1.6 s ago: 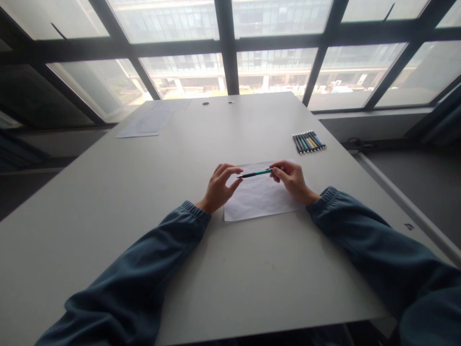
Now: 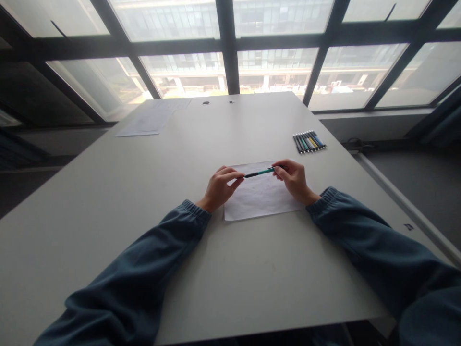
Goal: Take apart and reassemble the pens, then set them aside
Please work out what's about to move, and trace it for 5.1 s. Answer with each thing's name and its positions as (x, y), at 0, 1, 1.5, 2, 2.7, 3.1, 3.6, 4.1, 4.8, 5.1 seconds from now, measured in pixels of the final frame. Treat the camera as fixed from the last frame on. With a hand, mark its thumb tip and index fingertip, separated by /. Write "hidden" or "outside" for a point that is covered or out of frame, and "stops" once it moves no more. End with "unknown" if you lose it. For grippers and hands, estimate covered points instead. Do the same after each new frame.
teal pen barrel with black grip: (261, 172) (265, 160) (258, 174) stops
thin pen ink refill: hidden (253, 177) (258, 185) (255, 185) (253, 177) (260, 180) stops
left hand: (243, 179)/(245, 177) (243, 178)/(245, 178) (247, 184)/(249, 185) (246, 184)/(248, 185) (242, 179)/(243, 180) (243, 181)/(242, 177) (235, 178)/(239, 175) (233, 171)/(237, 169) (241, 177)/(240, 177) (240, 180)/(241, 179)
right hand: (275, 168)/(272, 167) (276, 164)/(276, 161) (270, 174)/(267, 172) (267, 173)/(263, 173) (266, 178)/(263, 182) (265, 179)/(262, 180) (265, 176)/(263, 177) (271, 171)/(266, 171) (271, 170)/(267, 171) (268, 173)/(266, 173)

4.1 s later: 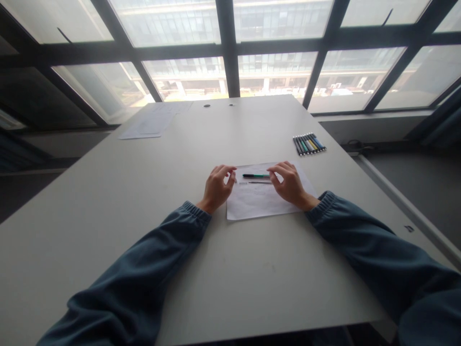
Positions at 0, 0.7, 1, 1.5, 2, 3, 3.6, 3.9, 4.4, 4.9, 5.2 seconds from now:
left hand: (234, 174)/(237, 172) (241, 180)/(241, 179) (241, 182)/(242, 182) (241, 185)/(242, 185) (242, 185)/(242, 186) (242, 181)/(242, 181) (247, 185)/(247, 186) (248, 186)/(248, 186) (239, 178)/(236, 173) (237, 180)/(238, 180) (243, 179)/(243, 178)
right hand: (272, 173)/(267, 174) (271, 173)/(267, 174) (269, 176)/(267, 176) (267, 180)/(268, 181) (267, 182)/(268, 185) (265, 181)/(266, 184) (262, 186)/(262, 189) (263, 185)/(262, 190) (265, 180)/(264, 184) stops

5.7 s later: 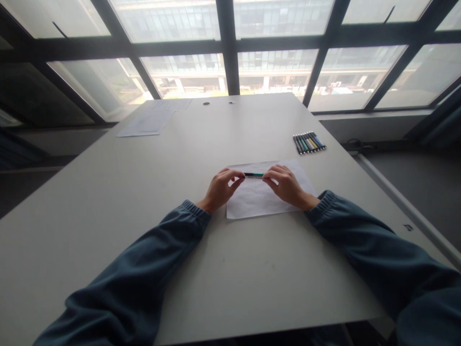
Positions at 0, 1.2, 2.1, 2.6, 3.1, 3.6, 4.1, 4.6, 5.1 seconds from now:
teal pen barrel with black grip: (259, 175) (259, 175) (261, 177) (271, 163) (269, 166) (260, 173) stops
thin pen ink refill: (255, 178) (254, 183) (258, 185) (238, 161) (240, 165) hidden hidden hidden hidden
small silver pen tip cone: (244, 177) hidden hidden (227, 165) (229, 167) (240, 176) (239, 177) hidden hidden
left hand: (244, 179)/(244, 178) (247, 184)/(248, 185) (247, 185)/(248, 187) (228, 166)/(229, 167) (230, 168)/(231, 169) (241, 176)/(241, 177) (244, 179)/(241, 175) stops
right hand: (264, 178)/(264, 182) (261, 185)/(260, 187) (268, 178)/(264, 175) (280, 167)/(276, 165) (278, 168)/(274, 167) (269, 173)/(265, 173) stops

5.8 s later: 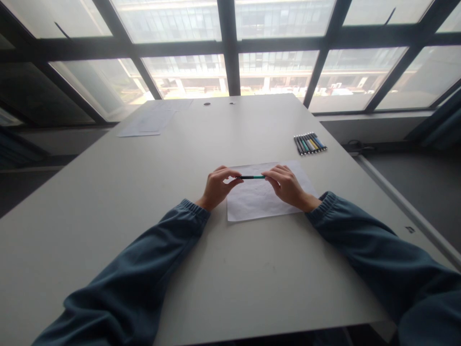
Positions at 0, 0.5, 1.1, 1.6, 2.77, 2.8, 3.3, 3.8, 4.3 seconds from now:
left hand: (244, 180)/(241, 177) (238, 174)/(240, 174) (242, 176)/(237, 186) (246, 183)/(245, 170) (244, 179)/(242, 175) (244, 179)/(242, 175) (241, 175)/(237, 187) (244, 180)/(243, 180) (244, 179)/(242, 179)

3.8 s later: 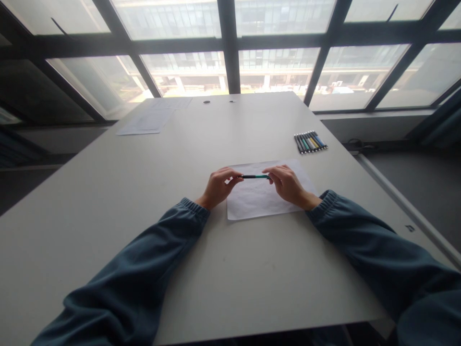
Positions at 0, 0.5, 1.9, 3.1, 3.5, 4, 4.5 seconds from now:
teal pen barrel with black grip: (258, 177) (258, 174) (286, 169) (286, 177) (283, 176) (283, 175) (294, 167)
right hand: (270, 174)/(263, 175) (266, 176)/(268, 178) (299, 148)/(281, 159) (265, 185)/(273, 187) (267, 185)/(273, 188) (267, 184)/(273, 188) (273, 166)/(280, 174)

